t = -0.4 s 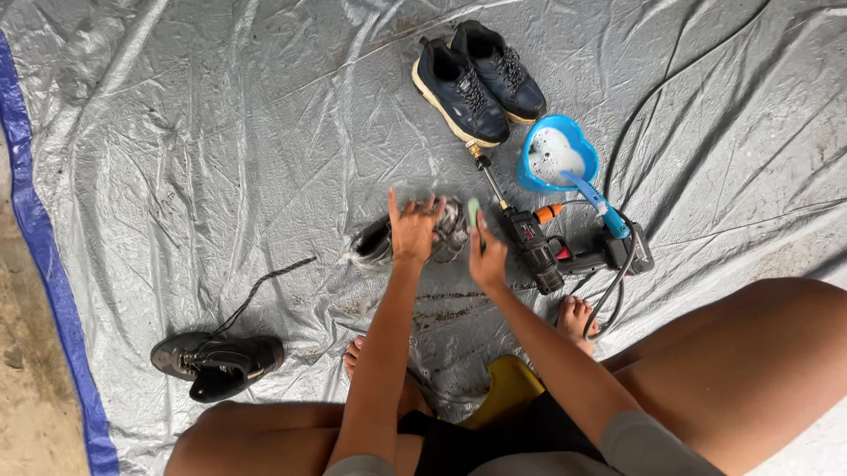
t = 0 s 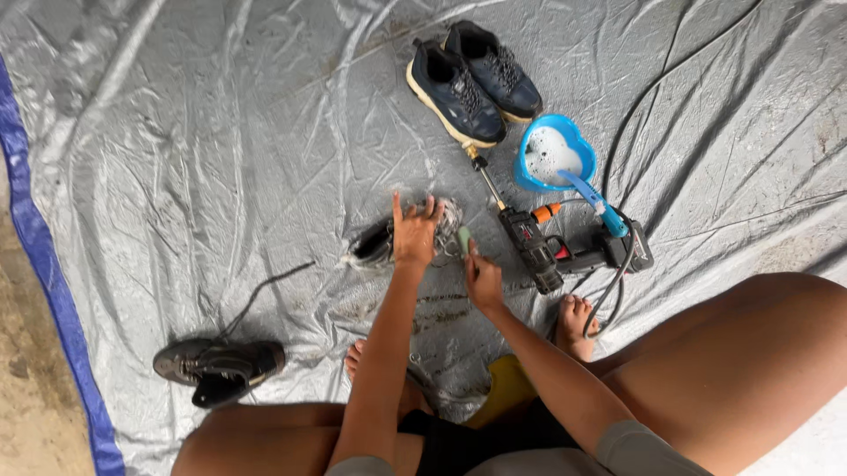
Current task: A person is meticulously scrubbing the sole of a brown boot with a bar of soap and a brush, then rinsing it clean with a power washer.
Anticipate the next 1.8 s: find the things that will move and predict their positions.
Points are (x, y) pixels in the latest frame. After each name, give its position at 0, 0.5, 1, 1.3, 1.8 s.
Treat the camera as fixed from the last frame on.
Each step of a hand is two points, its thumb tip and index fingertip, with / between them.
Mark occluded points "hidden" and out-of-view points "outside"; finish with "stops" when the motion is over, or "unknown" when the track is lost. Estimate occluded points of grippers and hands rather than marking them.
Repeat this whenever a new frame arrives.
small green scrub brush: (464, 242) (464, 223) (465, 225) (447, 189) (461, 200)
right hand: (466, 256)/(467, 241) (462, 241)/(463, 226) (466, 242)/(467, 230) (452, 204)/(449, 186) (467, 214)/(466, 194)

